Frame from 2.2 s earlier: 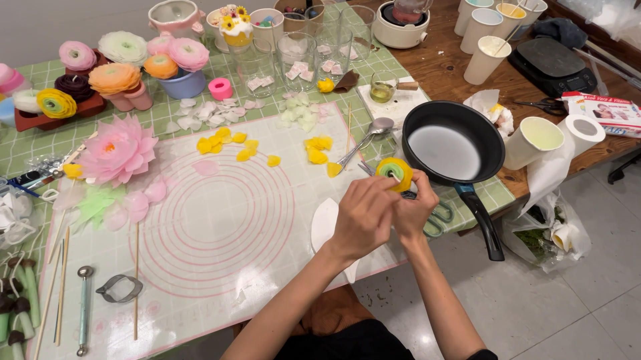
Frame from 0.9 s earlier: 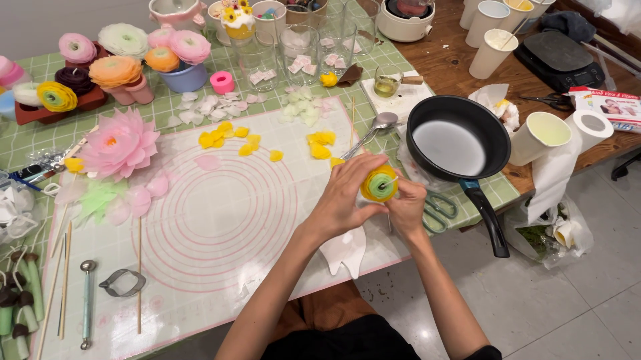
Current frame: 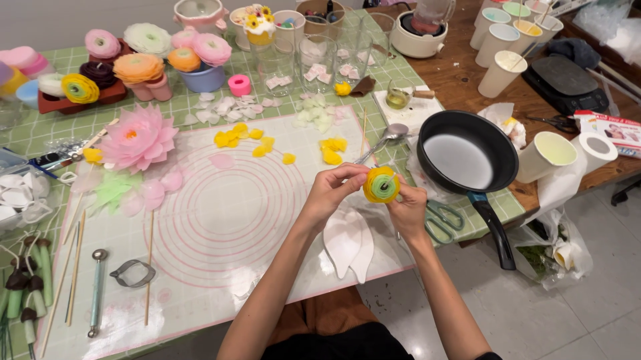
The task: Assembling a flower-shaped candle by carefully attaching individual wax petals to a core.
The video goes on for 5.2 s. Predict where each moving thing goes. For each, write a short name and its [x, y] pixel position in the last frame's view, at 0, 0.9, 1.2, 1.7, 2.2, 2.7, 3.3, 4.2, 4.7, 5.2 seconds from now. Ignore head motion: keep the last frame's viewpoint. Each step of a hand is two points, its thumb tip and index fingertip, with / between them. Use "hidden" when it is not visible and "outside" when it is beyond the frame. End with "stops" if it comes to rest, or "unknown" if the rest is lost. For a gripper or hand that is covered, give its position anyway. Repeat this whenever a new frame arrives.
small yellow wax flower with green center: [382, 185] [272, 150] [243, 143] [244, 136] [247, 127] [244, 128] [249, 126] [387, 146] [399, 158] [378, 167]
left hand: [362, 177]/[370, 173] [243, 143]/[255, 139] [214, 140]/[227, 135] [226, 151]/[237, 144] [225, 147]/[243, 154] [225, 144]/[241, 148] [232, 145]/[246, 145] [365, 162]/[363, 172] [386, 171]/[392, 155] [376, 186]/[382, 160]
right hand: [378, 186]/[377, 180] [276, 158]/[272, 148] [246, 150]/[241, 139] [236, 148]/[234, 139] [235, 150]/[231, 149] [236, 153]/[231, 145] [244, 139]/[237, 133] [378, 162]/[379, 150] [394, 169]/[396, 160] [376, 171]/[381, 158]

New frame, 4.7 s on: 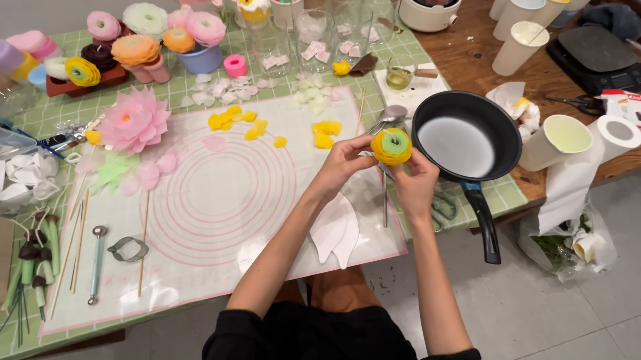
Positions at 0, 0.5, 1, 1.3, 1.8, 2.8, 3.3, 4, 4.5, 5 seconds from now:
small yellow wax flower with green center: [392, 146] [367, 156] [312, 146] [316, 131] [299, 128] [315, 146] [315, 156] [310, 158] [310, 159] [313, 153]
left hand: [376, 160]/[384, 143] [364, 175]/[373, 148] [309, 165]/[312, 137] [295, 152]/[291, 143] [291, 148]/[297, 148] [315, 176]/[296, 115] [292, 152]/[297, 134] [294, 141]/[303, 144] [298, 143]/[301, 148] [286, 127]/[298, 130]
right hand: [385, 157]/[389, 148] [365, 160]/[370, 147] [312, 152]/[318, 144] [310, 133]/[320, 130] [299, 128]/[308, 125] [320, 147]/[318, 137] [306, 158]/[306, 142] [306, 160]/[303, 146] [309, 161]/[303, 148] [311, 154]/[308, 142]

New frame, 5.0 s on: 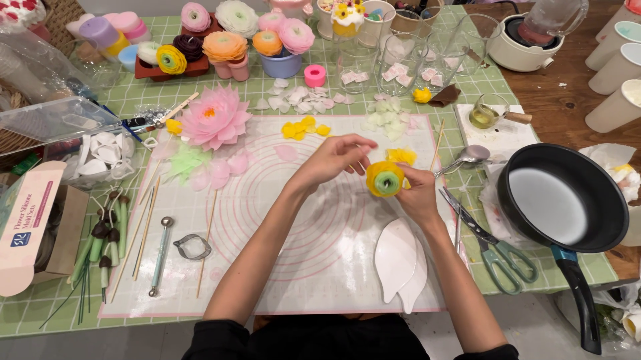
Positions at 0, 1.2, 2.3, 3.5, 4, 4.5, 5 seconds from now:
small yellow wax flower with green center: [385, 180] [366, 141] [324, 116] [155, 46] [159, 53] [168, 62] [182, 72]
small white wax flower: [150, 53] [150, 53] [150, 53] [150, 53] [150, 53] [126, 10] [128, 3]
left hand: [366, 150]/[375, 154] [367, 150]/[371, 127] [323, 133]/[325, 96] [158, 47]/[143, 28] [161, 55]/[148, 38] [172, 62]/[158, 47] [179, 72]/[167, 51]
right hand: [382, 181]/[382, 168] [379, 169]/[366, 157] [328, 146]/[324, 134] [205, 53]/[203, 32] [197, 77]/[199, 45] [190, 72]/[195, 53] [189, 67]/[181, 47]

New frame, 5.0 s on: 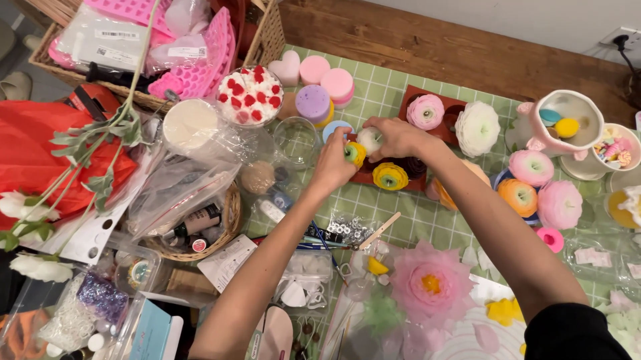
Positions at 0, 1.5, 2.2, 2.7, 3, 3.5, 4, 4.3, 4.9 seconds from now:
small yellow wax flower with green center: [354, 154] [352, 172] [351, 169] [352, 170] [353, 172] outside stops
large yellow wax flower with green center: [390, 177] [390, 177] [390, 177] [390, 177] [390, 177] [381, 186] [380, 199] [476, 320] outside
small white wax flower: [370, 140] [363, 157] [361, 159] [358, 160] stops
left hand: [355, 162]/[348, 130] [348, 188]/[352, 153] [350, 189]/[349, 153] [348, 192]/[350, 156] [343, 193]/[346, 153] [374, 196]/[386, 169] [382, 209]/[374, 173] [450, 287]/[462, 267] outside
right hand: [372, 163]/[365, 127] [369, 175]/[356, 139] [368, 176]/[355, 142] [366, 178]/[353, 143] [370, 168]/[363, 136] [417, 179]/[417, 169] [493, 265]/[487, 252] [536, 327]/[494, 307] outside

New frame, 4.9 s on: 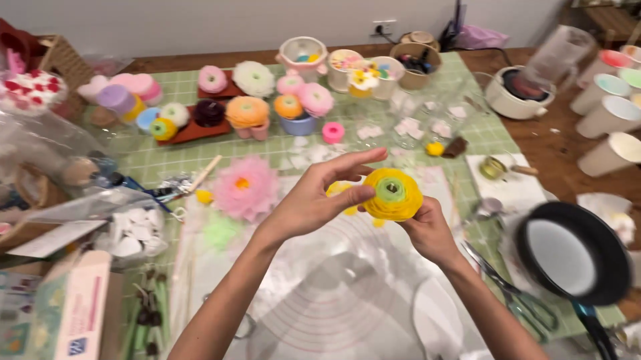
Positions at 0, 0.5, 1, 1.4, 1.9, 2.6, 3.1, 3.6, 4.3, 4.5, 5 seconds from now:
large yellow wax flower with green center: [392, 194] [453, 225] [452, 214] [444, 183] [460, 184] [506, 203] [528, 207] [527, 212] [488, 202] [472, 204] [463, 216]
left hand: [372, 198]/[382, 153] [434, 229]/[438, 195] [432, 211]/[441, 196] [417, 180]/[416, 170] [336, 141]/[332, 144] [454, 194]/[439, 198] [445, 205]/[452, 203] [475, 207]/[466, 205] [388, 170]/[384, 171] [395, 180]/[395, 173] [462, 209]/[466, 195]
right hand: [389, 216]/[379, 207] [436, 229]/[437, 216] [441, 215]/[441, 211] [440, 199]/[427, 189] [466, 197]/[448, 191] [509, 220]/[497, 216] [527, 225]/[517, 219] [529, 228]/[513, 221] [491, 217]/[478, 215] [475, 218]/[467, 217] [486, 221]/[482, 221]

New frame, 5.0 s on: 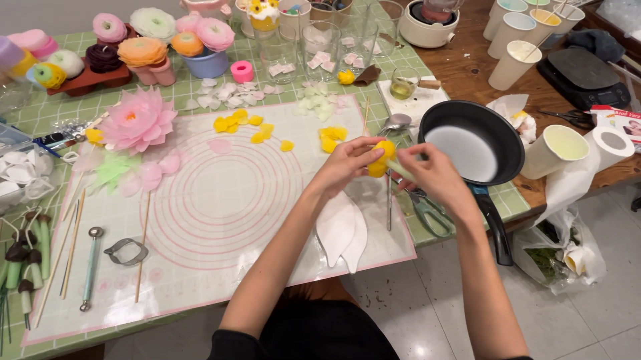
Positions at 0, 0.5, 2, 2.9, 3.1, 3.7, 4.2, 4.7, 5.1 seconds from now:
large yellow wax flower with green center: [381, 158] [390, 154] [393, 169] [381, 163] [380, 164] [393, 172] [402, 180] [399, 171] [402, 174]
yellow wax petal: [265, 129] [265, 129] [286, 98] hidden hidden [500, 98] [495, 122] [440, 126] hidden
left hand: [378, 151]/[384, 141] [372, 142]/[379, 142] [276, 106]/[278, 98] [451, 133]/[458, 135] [452, 136]/[457, 140] [466, 110]/[466, 106] [468, 130]/[469, 134] [396, 149]/[394, 145] [401, 159]/[402, 155]
right hand: [400, 156]/[400, 160] [402, 146]/[395, 140] [411, 156]/[394, 149] [401, 159]/[391, 152] [401, 155]/[389, 151] [409, 154]/[398, 151] [410, 158]/[404, 153] [417, 150]/[403, 148] [415, 150]/[401, 149]

